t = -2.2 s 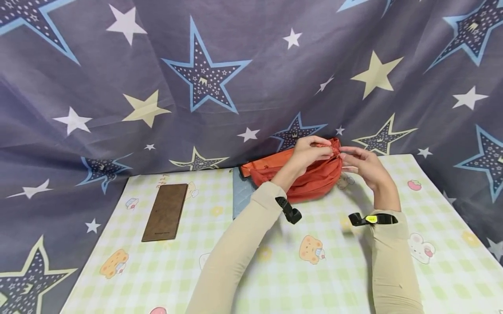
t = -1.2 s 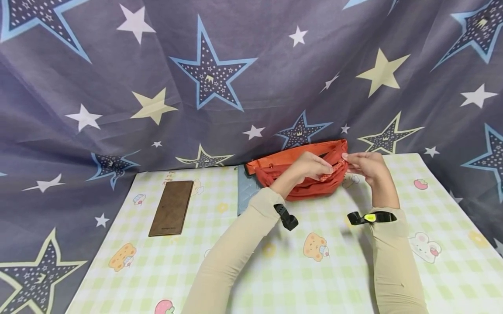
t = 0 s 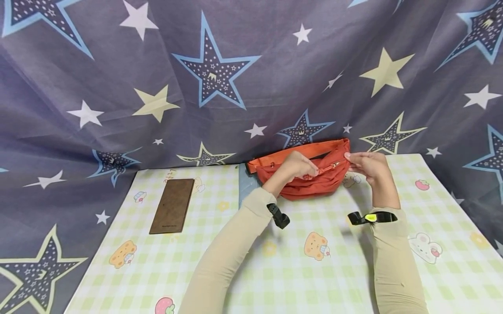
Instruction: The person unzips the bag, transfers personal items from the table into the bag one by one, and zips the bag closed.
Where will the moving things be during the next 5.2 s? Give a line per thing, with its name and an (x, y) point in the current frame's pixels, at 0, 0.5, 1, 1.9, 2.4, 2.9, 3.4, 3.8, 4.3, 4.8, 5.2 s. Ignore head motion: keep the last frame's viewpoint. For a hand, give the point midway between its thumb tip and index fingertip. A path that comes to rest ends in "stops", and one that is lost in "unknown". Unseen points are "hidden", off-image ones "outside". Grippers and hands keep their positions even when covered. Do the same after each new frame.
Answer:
left hand: (311, 173) (299, 173) (305, 177) (302, 175) (294, 175) (277, 174) (269, 179) (264, 179) (261, 179) (254, 177) (251, 173)

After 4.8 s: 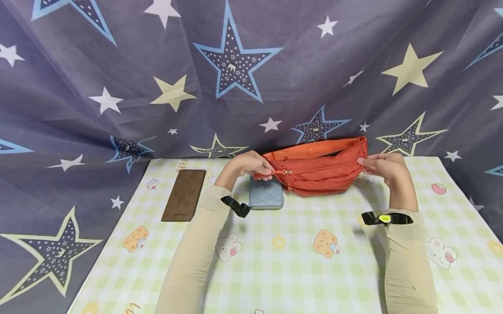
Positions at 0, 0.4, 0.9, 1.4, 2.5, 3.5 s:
left hand: (267, 172) (264, 168) (262, 166) (264, 162) (265, 163) (274, 152)

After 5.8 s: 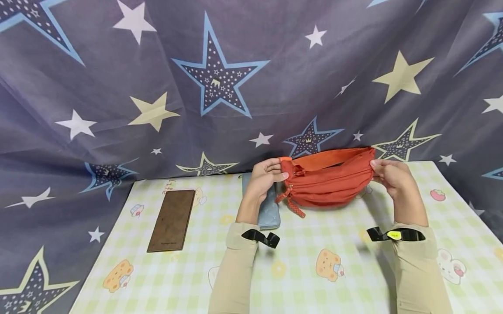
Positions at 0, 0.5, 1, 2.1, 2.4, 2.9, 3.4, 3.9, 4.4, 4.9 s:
orange waist bag: (327, 181) (326, 177) (319, 183) (320, 185) stops
left hand: (279, 167) (273, 165) (267, 171) (275, 173) (274, 172) (274, 173) (274, 173) (275, 174) (274, 169) (272, 171)
right hand: (361, 162) (361, 160) (349, 168) (352, 179) (353, 177) (335, 149) (289, 166) (285, 175) (280, 162) (291, 161)

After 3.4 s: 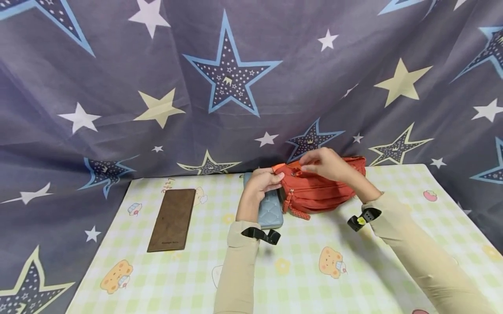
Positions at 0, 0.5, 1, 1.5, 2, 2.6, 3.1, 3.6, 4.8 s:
right hand: (293, 166) (290, 174) (285, 162) (296, 161) (306, 162) (322, 158) (328, 156) (344, 154) (361, 154)

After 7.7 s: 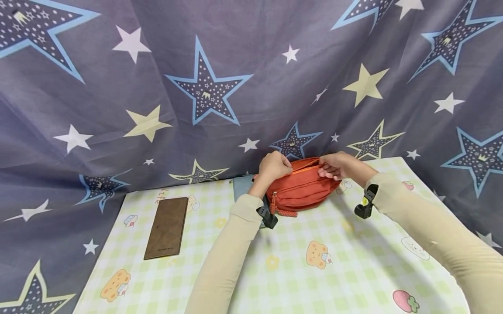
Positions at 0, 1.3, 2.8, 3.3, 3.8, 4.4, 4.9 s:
orange waist bag: (303, 185) (304, 186) (310, 190) (309, 194) (312, 185) (300, 195) (297, 197)
left hand: (284, 169) (283, 167) (296, 182) (294, 184) (283, 163) (269, 182) (268, 191)
right hand: (312, 168) (311, 176) (305, 155) (301, 173) (310, 153) (291, 173) (292, 177)

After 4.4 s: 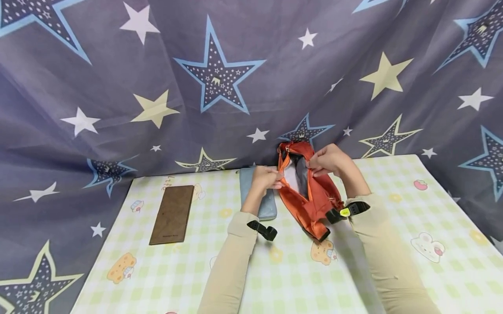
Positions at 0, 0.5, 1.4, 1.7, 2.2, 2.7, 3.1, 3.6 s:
left hand: (276, 174) (274, 184) (281, 189) (278, 182) (272, 178) (274, 176) (268, 169) (252, 160)
right hand: (300, 166) (301, 171) (306, 166) (312, 164) (309, 163) (306, 164) stops

